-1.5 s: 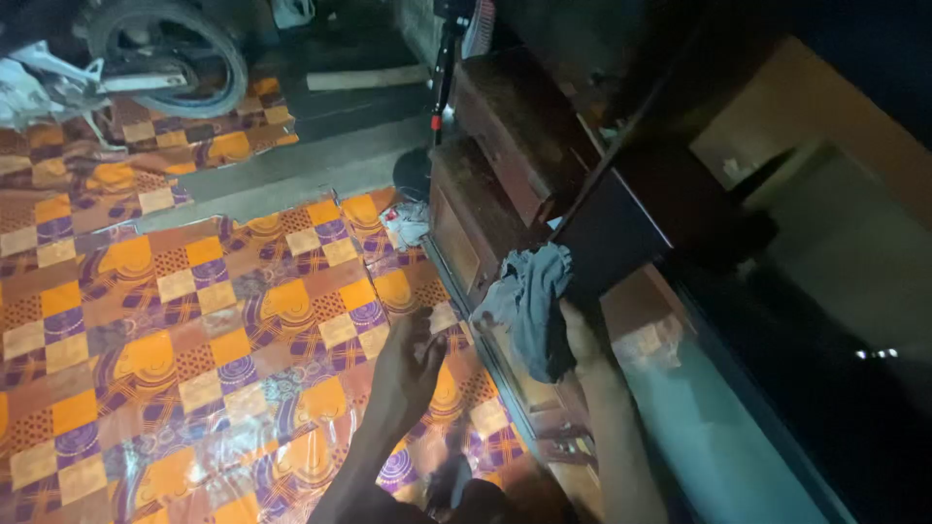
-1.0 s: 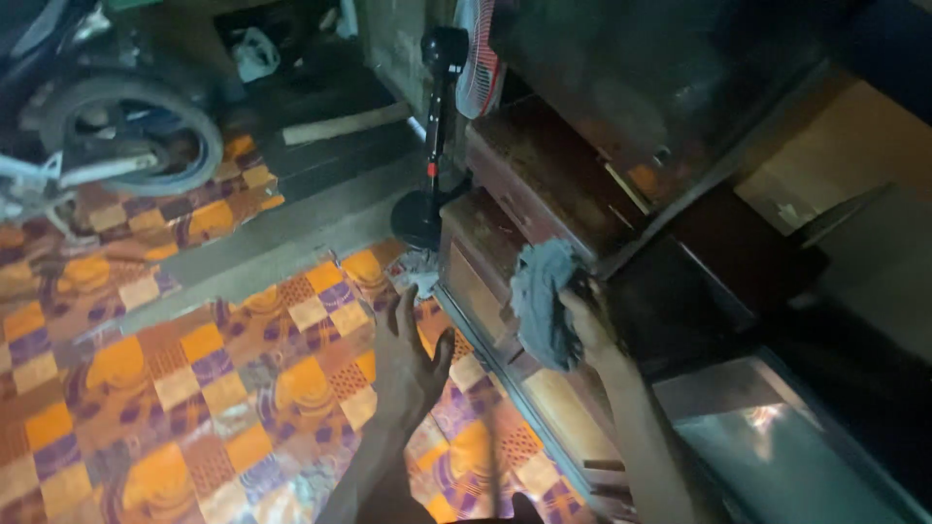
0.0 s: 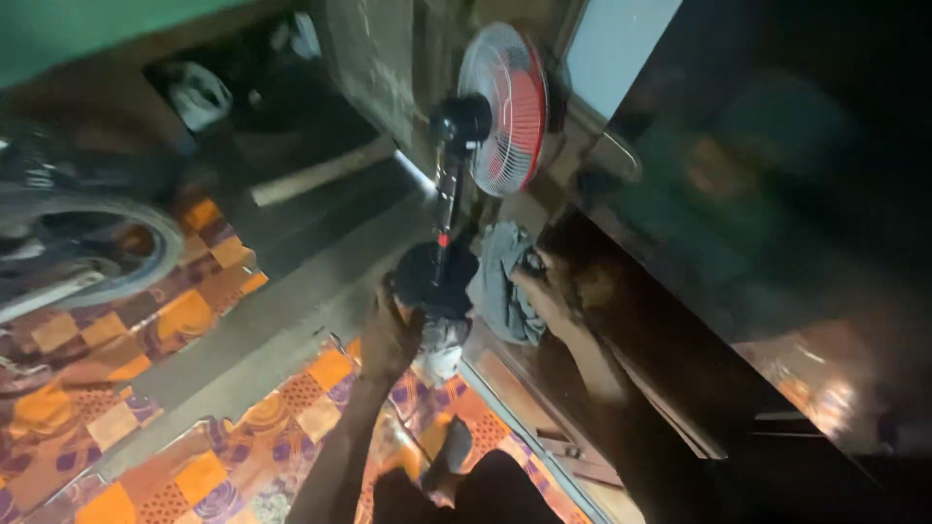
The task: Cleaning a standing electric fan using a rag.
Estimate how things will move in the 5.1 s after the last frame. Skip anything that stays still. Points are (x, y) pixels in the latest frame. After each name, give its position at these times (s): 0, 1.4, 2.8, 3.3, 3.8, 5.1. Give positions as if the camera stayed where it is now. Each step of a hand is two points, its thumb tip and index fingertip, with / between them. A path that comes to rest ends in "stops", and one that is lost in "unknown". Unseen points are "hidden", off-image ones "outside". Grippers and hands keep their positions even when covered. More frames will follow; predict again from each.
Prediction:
red and white standing fan: (478, 143) (476, 186) (229, 259) outside outside hidden
gray rag: (507, 284) (471, 296) (398, 384) outside outside outside
left hand: (420, 309)/(386, 271) (472, 222)/(419, 217) (247, 319)/(211, 323) outside outside outside
right hand: (514, 273)/(521, 254) (536, 302)/(544, 288) (415, 382)/(415, 338) outside/(310, 523) outside outside

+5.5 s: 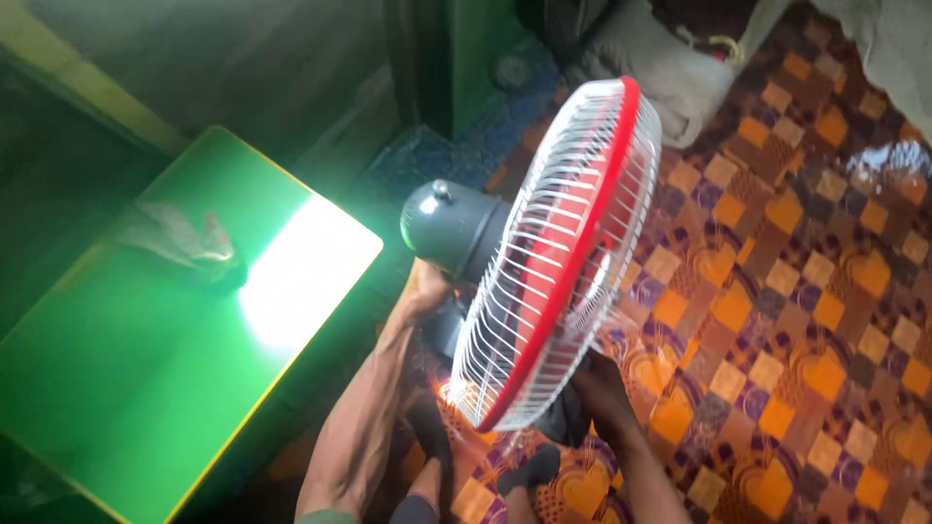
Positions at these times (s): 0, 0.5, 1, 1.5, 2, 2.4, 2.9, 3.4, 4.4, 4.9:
red and white standing fan: (524, 255) (530, 239) (515, 226) (477, 187) (485, 183) (471, 190) (485, 181) (399, 182) stops
gray rag: (565, 418) (540, 405) (524, 416) (508, 408) (504, 413) (499, 422) (499, 406) (507, 405) (361, 331) (322, 313)
fan power cord with plug: hidden hidden hidden hidden hidden hidden hidden (403, 138) (295, 186) (233, 188)
left hand: (471, 289)/(467, 259) (466, 251)/(465, 219) (458, 226)/(461, 196) (435, 204)/(434, 189) (455, 187)/(445, 174) (443, 188)/(443, 173) (444, 182)/(438, 165) (399, 159)/(404, 165) (149, 147)/(182, 97) (83, 235)/(86, 210)
right hand: (561, 364)/(556, 352) (549, 340)/(544, 333) (542, 366)/(538, 351) (530, 371)/(531, 367) (523, 376)/(522, 367) (517, 387)/(530, 392) (516, 378)/(514, 364) (521, 393)/(516, 376) (330, 370)/(325, 345) (288, 325)/(289, 318)

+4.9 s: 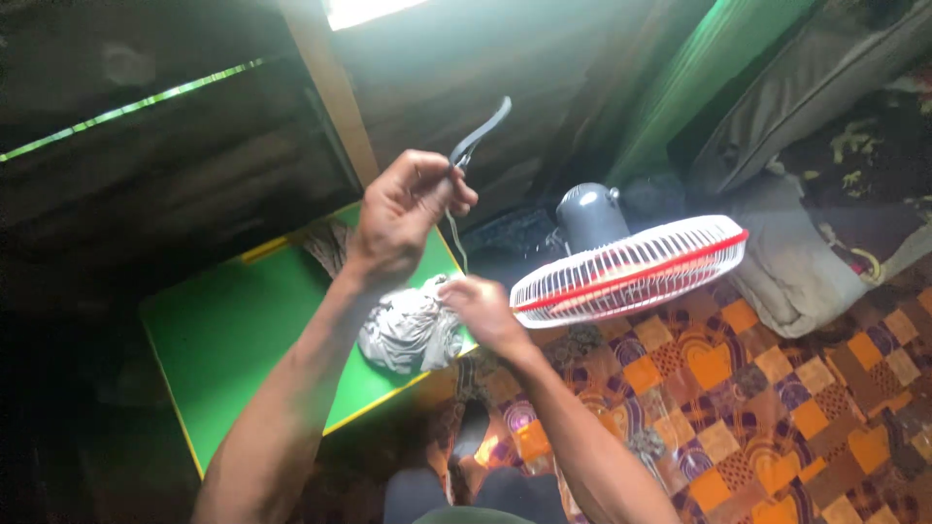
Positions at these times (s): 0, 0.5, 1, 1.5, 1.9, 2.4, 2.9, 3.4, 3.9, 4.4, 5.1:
gray rag: (409, 329) (409, 329) (409, 329) (409, 329) (409, 329) (409, 329) (409, 329) (409, 329) (409, 329) (409, 329) (371, 313)
fan power cord with plug: (451, 196) (516, 182) (476, 23) outside outside outside (374, 109) stops
left hand: (451, 187)/(454, 176) (455, 231)/(456, 224) (358, 107)/(363, 82) (271, 9)/outside (273, 15)/(289, 11) (275, 28)/(290, 21) (371, 91)/(383, 75) (506, 231)/(510, 209) (447, 251)/(451, 247) (441, 362)/(440, 339) (404, 403)/(399, 395)
right hand: (444, 298)/(441, 295) (512, 48)/(496, 61) outside outside outside outside outside (645, 303)/(636, 297) (545, 337)/(542, 334) (500, 354)/(501, 351) (376, 331)/(374, 300)

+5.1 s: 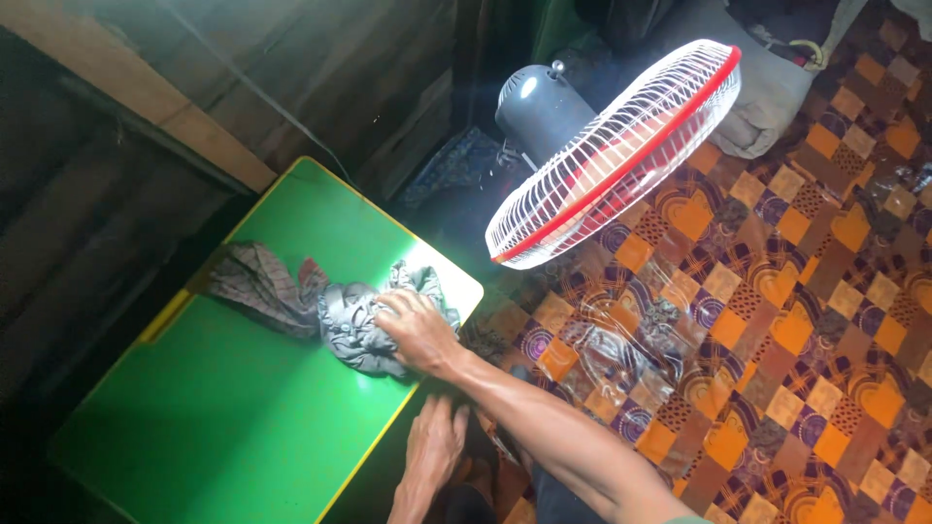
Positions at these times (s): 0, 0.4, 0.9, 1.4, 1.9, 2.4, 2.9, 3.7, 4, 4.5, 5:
gray rag: (376, 323) (390, 303) stops
left hand: (463, 409)/(453, 402) (496, 383)/(476, 360) (485, 268)/(459, 246) (494, 198)/(449, 178) (495, 185)/(454, 173) (490, 180)/(454, 170) (501, 185)/(455, 172) (502, 183)/(463, 172) (499, 179)/(463, 171) (504, 214)/(452, 201) (539, 305)/(512, 279)
right hand: (397, 352)/(380, 323) (396, 373)/(389, 325) (528, 297)/(523, 291) (525, 303)/(522, 297) (524, 320)/(520, 315) (528, 326)/(523, 320) (524, 322)/(518, 317) (521, 325)/(516, 320) (523, 325)/(518, 320) (522, 335)/(517, 331) (388, 364)/(362, 314)

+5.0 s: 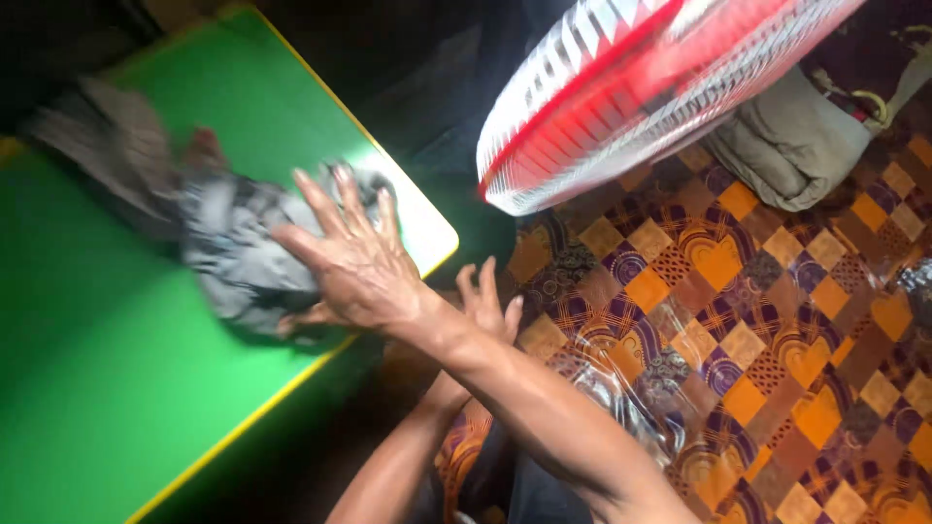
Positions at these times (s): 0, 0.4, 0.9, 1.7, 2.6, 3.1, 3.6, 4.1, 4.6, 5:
red and white standing fan: (633, 102) (633, 102) (633, 102) (656, 196) (720, 172) (749, 176) (760, 92) (759, 96) (763, 34) outside
gray rag: (262, 255) (347, 274) outside outside (670, 31) outside (680, 62) (685, 76) (639, 73) outside
left hand: (517, 300)/(488, 259) (502, 318)/(481, 280) (638, 133)/(602, 19) (638, 131)/(587, 71) (696, 116)/(570, 92) (691, 153)/(562, 80) (702, 102)/(626, 32) (676, 115)/(611, 45) (688, 101)/(582, 33) (720, 53)/(564, 32)
right hand: (298, 322)/(275, 231) (373, 320)/(369, 215) outside (643, 36)/outside (613, 7)/outside (760, 35)/(665, 27) (636, 24)/(627, 49) (674, 49)/(658, 56) (592, 52)/(568, 71) (732, 24)/(668, 26)

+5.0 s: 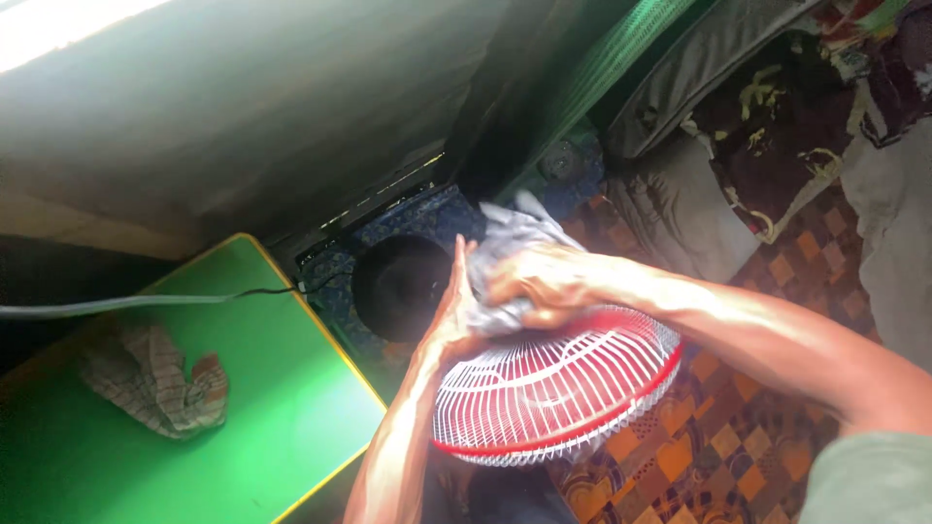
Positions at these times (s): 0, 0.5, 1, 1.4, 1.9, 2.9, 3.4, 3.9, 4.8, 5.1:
red and white standing fan: (542, 364) (546, 341) (545, 369) (545, 369) (545, 369) (545, 369) (545, 343) (542, 346) (536, 365) (539, 348)
gray rag: (510, 262) (554, 254) (628, 171) (508, 216) (489, 318) (537, 261) (554, 224) (545, 268) (523, 298) (555, 242)
left hand: (524, 325)/(456, 235) (519, 321)/(459, 237) (570, 247)/(523, 169) (507, 221)/(526, 211) (468, 249)/(461, 227) (503, 275)/(502, 250) (508, 272)/(499, 256) (501, 263)/(490, 250) (505, 262)/(501, 252) (503, 262)/(498, 252)
right hand: (526, 321)/(492, 307) (564, 245)/(550, 232) (704, 122)/(707, 131) (513, 280)/(528, 153) (526, 351)/(481, 303) (605, 244)/(558, 198) (548, 234)/(542, 205) (558, 278)/(533, 266) (542, 342)/(519, 317) (590, 265)/(577, 239)

